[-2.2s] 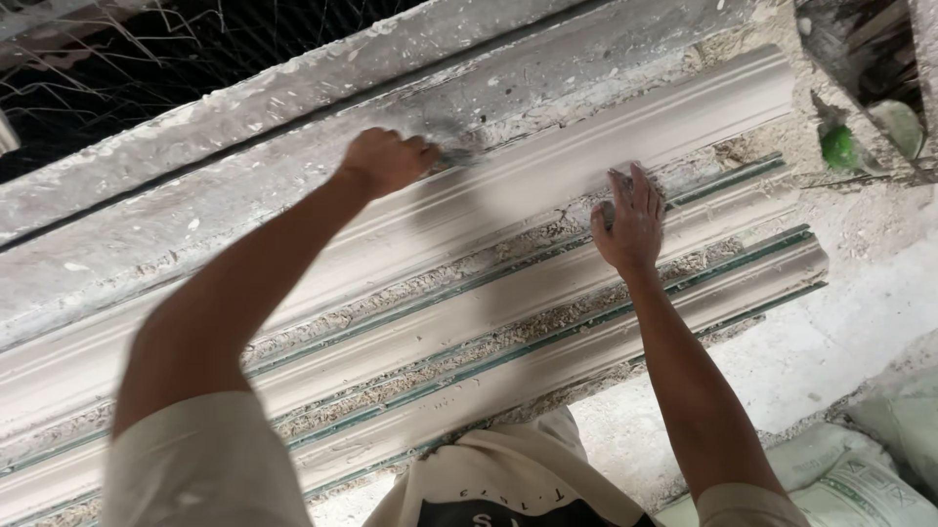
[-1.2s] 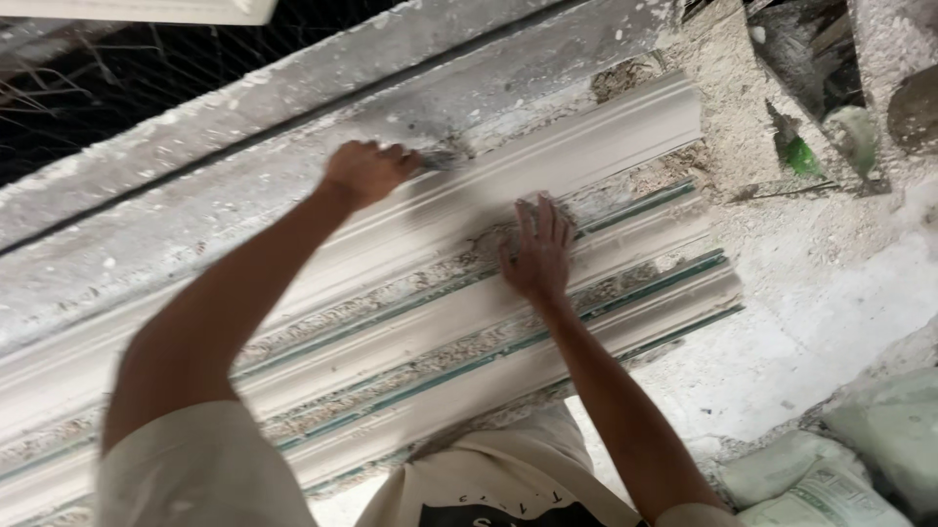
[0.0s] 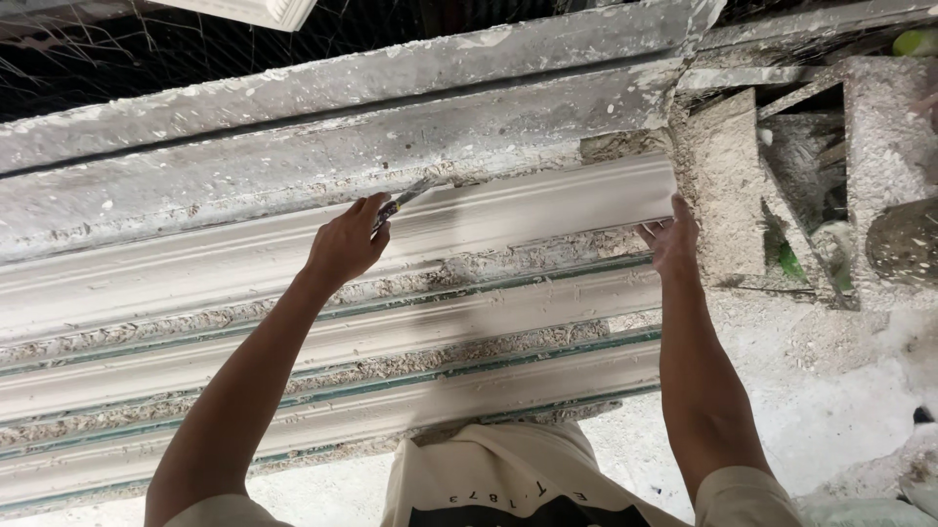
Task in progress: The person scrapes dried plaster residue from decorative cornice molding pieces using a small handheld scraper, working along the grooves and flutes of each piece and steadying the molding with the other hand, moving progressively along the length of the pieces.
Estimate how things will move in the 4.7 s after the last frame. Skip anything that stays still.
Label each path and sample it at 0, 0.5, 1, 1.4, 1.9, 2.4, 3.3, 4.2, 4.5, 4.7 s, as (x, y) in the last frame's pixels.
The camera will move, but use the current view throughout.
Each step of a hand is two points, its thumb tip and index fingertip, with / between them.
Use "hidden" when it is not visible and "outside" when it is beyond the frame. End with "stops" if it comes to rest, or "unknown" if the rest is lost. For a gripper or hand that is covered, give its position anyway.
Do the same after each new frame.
small metal hand scraper: (396, 202) (410, 196) (422, 188) (472, 179) (537, 171) (585, 166) (443, 209) (525, 196) (491, 197) (573, 186)
wide white plaster cornice molding: (374, 246) (379, 263) (374, 264) (393, 260) (425, 260) (365, 258) (382, 263) (402, 261) (404, 257) (419, 264)
left hand: (386, 226)/(383, 196) (391, 220)/(392, 199) (394, 203)/(412, 191) (452, 193)/(467, 175) (517, 190)/(528, 173) (569, 182)/(582, 166) (402, 213)/(429, 201) (478, 194)/(505, 184) (452, 192)/(489, 185) (539, 191)/(560, 181)
right hand: (679, 187)/(667, 189) (709, 210)/(679, 214) (668, 241)/(695, 233) (663, 243)/(688, 238) (665, 243)/(687, 241) (665, 242)/(688, 240) (660, 245)/(680, 241) stops

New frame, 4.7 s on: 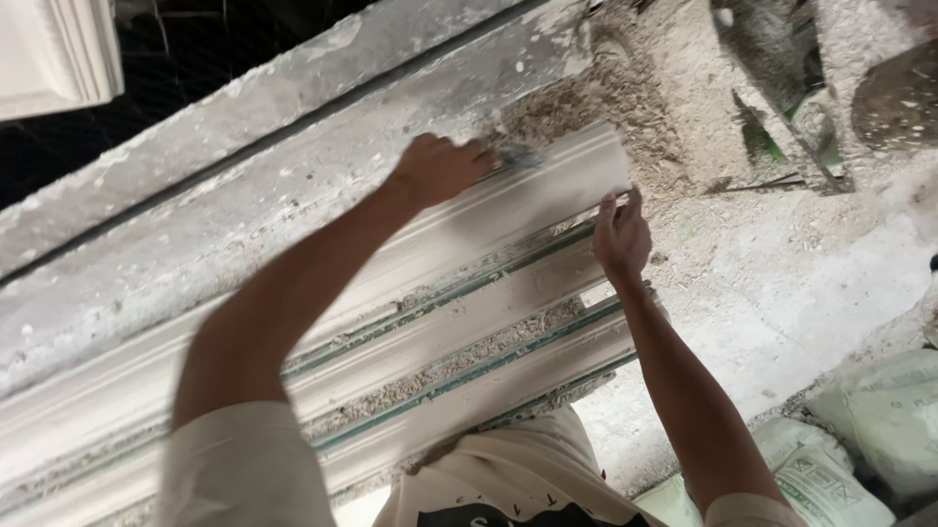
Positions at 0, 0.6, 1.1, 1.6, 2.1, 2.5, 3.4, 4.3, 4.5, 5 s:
small metal hand scraper: (504, 155) (578, 127) (490, 136) (372, 196) (348, 241) (355, 231) (314, 460) (406, 418) (507, 308) (643, 206)
wide white plaster cornice molding: (374, 278) (419, 258) (381, 259) (338, 278) (333, 284) (334, 282) (291, 259) stops
left hand: (469, 172)/(489, 153) (549, 129)/(552, 117) (474, 147)/(495, 148) (358, 223)/(353, 192) (321, 263)/(330, 244) (317, 256)/(337, 232) (337, 479)/(315, 467) (439, 438)/(424, 428) (535, 340)/(519, 321) (565, 246)/(547, 225)
right hand: (609, 196)/(633, 182) (607, 196)/(628, 187) (607, 194)/(631, 184) (609, 191)/(628, 182) (611, 187)/(624, 182) (607, 181)/(629, 177) (399, 372)/(385, 362) (469, 370)/(469, 364) (554, 311)/(526, 287) (663, 232)/(651, 209)

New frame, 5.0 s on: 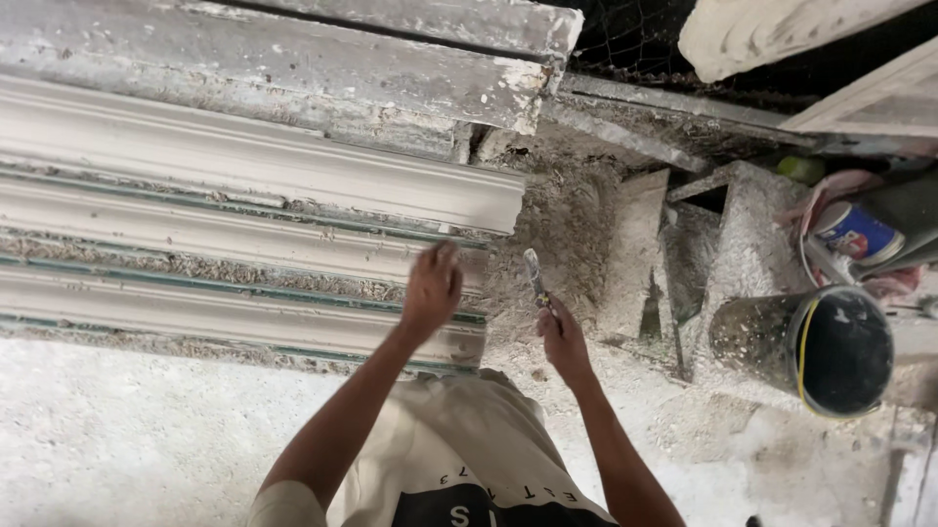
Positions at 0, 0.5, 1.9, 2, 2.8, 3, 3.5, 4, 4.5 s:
small metal hand scraper: (539, 287) (527, 260) (545, 217) (539, 214) (527, 231) (527, 233) (555, 247) (567, 223) (442, 230)
wide white plaster cornice molding: (264, 161) (278, 167) (281, 173) (283, 173) (294, 176) (299, 176) (270, 171) (249, 151) outside
left hand: (459, 263)/(456, 239) (432, 202)/(416, 166) (430, 210)/(415, 177) (432, 210)/(417, 176) (431, 214)/(417, 181) (433, 212)/(417, 180) (433, 219)/(414, 183) (303, 217)/(273, 184) (319, 271)/(329, 256)
right hand: (542, 314)/(545, 294) (530, 281)/(533, 268) (550, 235)/(550, 224) (546, 229)/(545, 224) (531, 249)/(530, 245) (524, 260)/(525, 257) (537, 235)/(531, 237) (550, 207)/(542, 213) (405, 261)/(412, 262)

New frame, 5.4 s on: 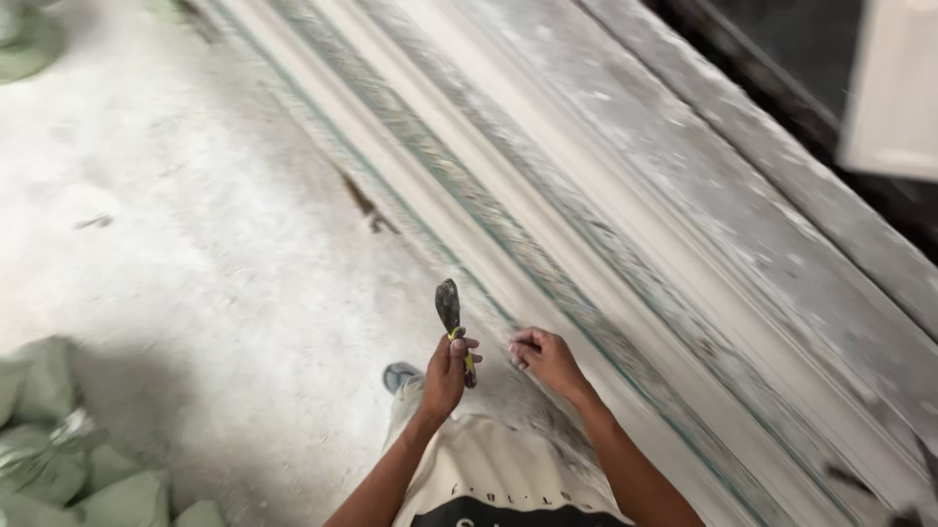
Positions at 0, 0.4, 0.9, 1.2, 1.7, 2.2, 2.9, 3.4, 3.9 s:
small metal hand scraper: (453, 325) (227, 274) (188, 162) (165, 84) outside outside outside outside outside
left hand: (459, 336)/(468, 328) (237, 285)/(252, 277) (195, 168)/(208, 169) (175, 90)/(182, 92) outside outside outside outside outside
right hand: (513, 339)/(510, 339) (367, 266)/(380, 278) (262, 148)/(273, 156) (208, 59)/(222, 69) (167, 2)/outside outside outside outside outside

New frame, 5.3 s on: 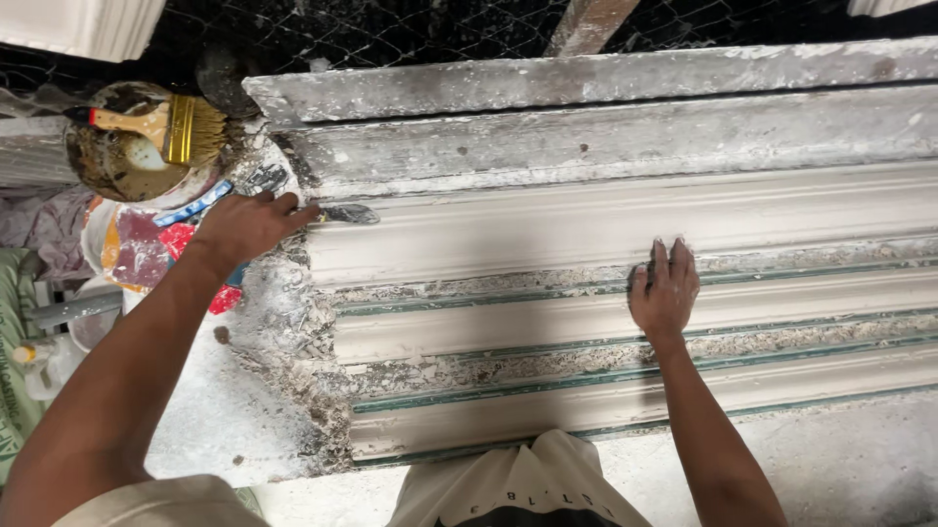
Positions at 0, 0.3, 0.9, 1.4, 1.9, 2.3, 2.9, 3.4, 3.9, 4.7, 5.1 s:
small metal hand scraper: (334, 214) (399, 207) (427, 205) (480, 199) (529, 199) (491, 204) (557, 199) (564, 195) (688, 180) (686, 184) (762, 178)
left hand: (277, 223)/(319, 204) (349, 214)/(384, 198) (371, 209)/(409, 198) (441, 198)/(466, 189) (497, 198)/(508, 190) (462, 206)/(482, 198) (534, 200)/(533, 193) (530, 195)/(548, 186) (672, 181)/(665, 175) (648, 187)/(676, 172) (743, 177)/(732, 170)
right hand: (642, 270)/(658, 242) (642, 271)/(658, 242) (638, 272)/(656, 242) (638, 271)/(657, 242) (640, 272)/(660, 242) (638, 272)/(659, 245) (636, 272)/(657, 245) (631, 276)/(653, 246) (620, 285)/(634, 252) (824, 251)/(847, 227) (820, 251)/(850, 227)

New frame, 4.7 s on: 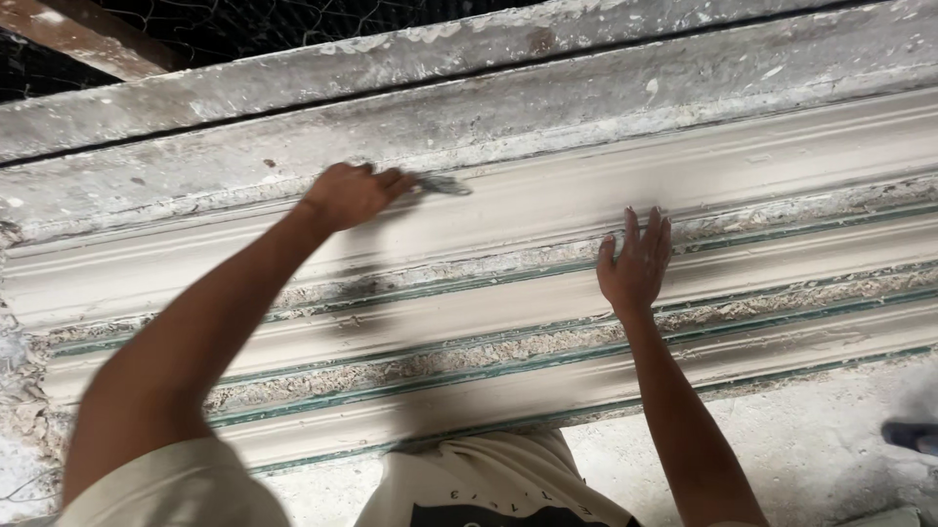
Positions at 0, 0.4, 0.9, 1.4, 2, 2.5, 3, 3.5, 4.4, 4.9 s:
small metal hand scraper: (427, 183) (512, 167) (483, 168) (477, 226) (375, 339) (365, 330) (393, 327) (555, 189) (524, 173) (536, 170)
left hand: (379, 192)/(413, 172) (485, 169)/(484, 161) (452, 173)/(472, 160) (458, 250)/(459, 219) (373, 372)/(363, 354) (367, 360)/(353, 339) (396, 350)/(383, 340) (526, 219)/(531, 196) (489, 183)/(517, 163) (502, 172)/(535, 156)
right hand: (610, 238)/(631, 209) (605, 238)/(630, 209) (602, 238)/(631, 209) (612, 224)/(635, 194) (472, 363)/(473, 340) (522, 381)/(520, 366) (755, 273)/(748, 264) (751, 205)/(773, 180) (753, 223)/(781, 192) (750, 226)/(777, 196)

